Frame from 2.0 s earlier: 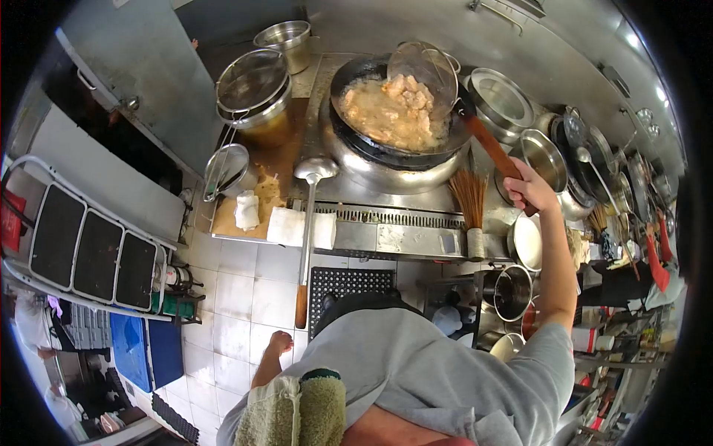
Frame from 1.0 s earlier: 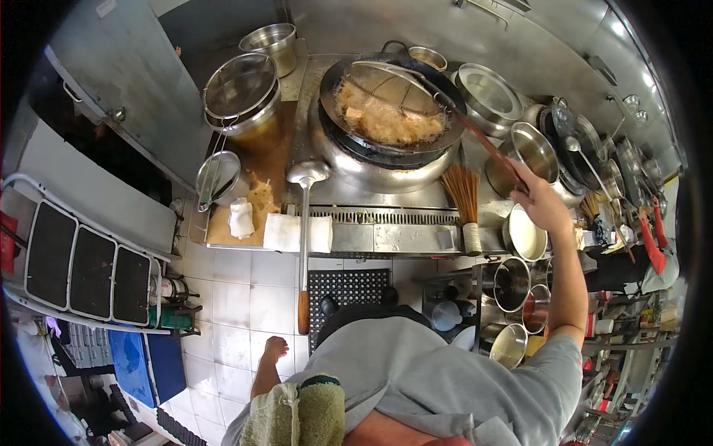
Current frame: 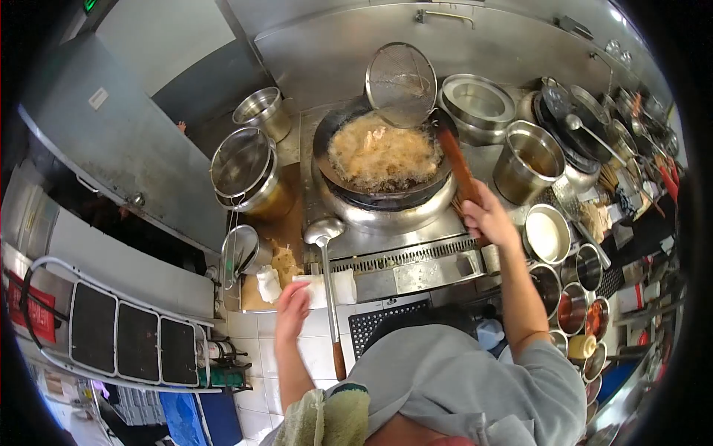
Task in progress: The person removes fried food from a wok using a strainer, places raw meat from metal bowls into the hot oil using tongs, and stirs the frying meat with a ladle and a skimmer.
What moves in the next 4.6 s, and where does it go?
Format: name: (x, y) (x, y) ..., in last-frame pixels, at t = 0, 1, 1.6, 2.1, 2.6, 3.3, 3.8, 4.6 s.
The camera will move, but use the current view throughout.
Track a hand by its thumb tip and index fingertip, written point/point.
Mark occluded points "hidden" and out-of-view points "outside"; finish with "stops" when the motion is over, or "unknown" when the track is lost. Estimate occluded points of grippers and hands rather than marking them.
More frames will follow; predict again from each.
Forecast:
wire mesh skimmer with wooden handle: (435, 120) (332, 150) (313, 160) (346, 176) (356, 172) (341, 132) (331, 156) (322, 132)
long steel ladle with wooden grip: (329, 288) (329, 288) (360, 289) (494, 268) (477, 184) (473, 205) (483, 207) (425, 167)
left hand: (304, 293)/(308, 287) (340, 220)/(339, 226) (322, 205)/(318, 206) (355, 202)/(355, 205) (364, 227)/(365, 225) (334, 202)/(333, 201) (313, 196)/(313, 194) (316, 203)/(315, 199)
right hand: (466, 206)/(465, 181) (399, 325)/(400, 320) (370, 336)/(376, 329) (470, 342)/(475, 321) (483, 245)/(480, 227) (481, 262)/(485, 233) (513, 272)/(518, 231) (437, 210)/(438, 193)

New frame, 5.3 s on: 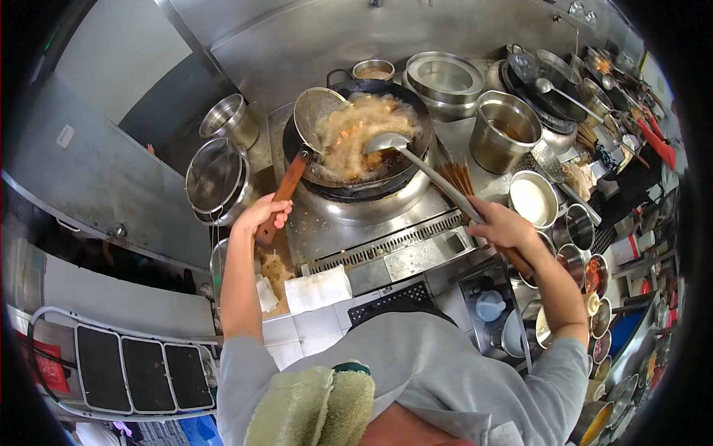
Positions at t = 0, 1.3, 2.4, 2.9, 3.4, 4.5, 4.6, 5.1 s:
wire mesh skimmer with wooden handle: (305, 154) (321, 155) (281, 134) (275, 147) (269, 154) (290, 161) (303, 156) (339, 133)
long steel ladle with wooden grip: (442, 184) (399, 136) (469, 182) (427, 154) (428, 129) (419, 151) (412, 146) (414, 160)
left hand: (289, 203)/(288, 203) (327, 194)/(329, 196) (289, 206)/(286, 203) (286, 214)/(284, 210) (286, 227)/(284, 223) (310, 230)/(309, 223) (325, 229)/(323, 222) (360, 216)/(355, 208)
right hand: (472, 233)/(468, 202) (408, 151)/(412, 158) (501, 246)/(501, 210) (450, 200)/(446, 175) (433, 165)/(433, 151) (439, 202)/(434, 180) (439, 197)/(432, 178) (440, 204)/(430, 185)

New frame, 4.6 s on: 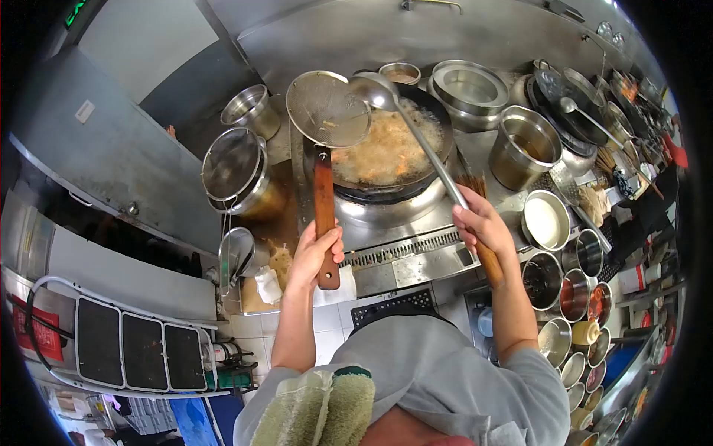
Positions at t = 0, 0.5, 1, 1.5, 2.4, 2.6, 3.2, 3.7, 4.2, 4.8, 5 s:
wire mesh skimmer with wooden handle: (322, 155) (361, 135) (380, 135) (393, 133) (405, 124) (407, 117) (354, 119) (355, 133) (412, 126) (453, 143) (451, 137)
long steel ladle with wooden grip: (432, 156) (432, 170) (449, 171) (471, 161) (493, 149) (513, 155) (497, 167) (524, 172) (534, 197) (522, 199) (535, 193)
left hand: (337, 230)/(336, 222) (373, 220)/(369, 212) (382, 222)/(381, 212) (391, 221)/(390, 211) (410, 212)/(406, 207) (405, 207)/(402, 201) (362, 210)/(358, 200) (355, 223)/(354, 209) (399, 214)/(399, 203) (431, 221)/(431, 211) (430, 222)/(429, 213)
right hand: (454, 210)/(448, 189) (454, 218)/(445, 197) (462, 222)/(460, 197) (483, 213)/(480, 188) (511, 203)/(500, 182) (528, 203)/(517, 183) (493, 203)/(493, 188) (536, 213)/(525, 196) (540, 257)/(538, 229) (525, 261)/(524, 231) (536, 248)/(533, 220)

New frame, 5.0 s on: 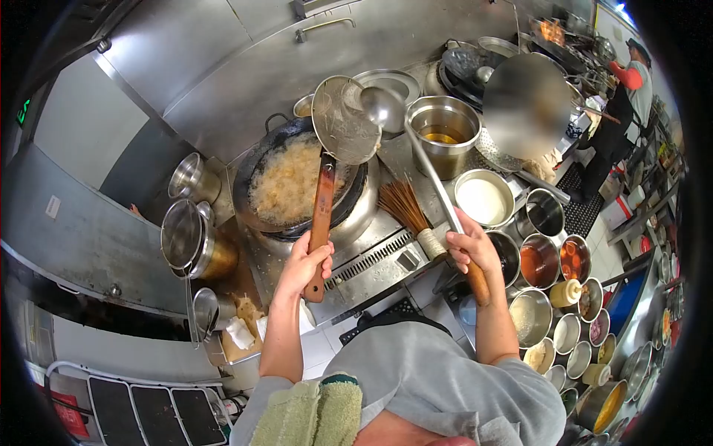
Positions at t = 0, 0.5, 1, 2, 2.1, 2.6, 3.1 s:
wire mesh skimmer with wooden handle: (329, 163) (325, 157) (320, 159) (322, 163) (326, 167) (327, 174) (300, 180)
long steel ladle with wooden grip: (436, 182) (436, 210) (437, 211) (450, 221) (449, 216) (445, 240) (450, 257)
left hand: (330, 247)/(330, 238) (332, 236)/(331, 226) (326, 239)/(325, 229) (329, 251)/(329, 240) (330, 254)/(330, 241) (336, 256)/(336, 246) (314, 259)/(317, 246)
right hand: (450, 238)/(446, 209) (451, 267)/(452, 235) (447, 260)/(447, 232) (462, 276)/(460, 244) (458, 270)/(459, 239) (465, 291)/(462, 260) (473, 307)/(467, 278)

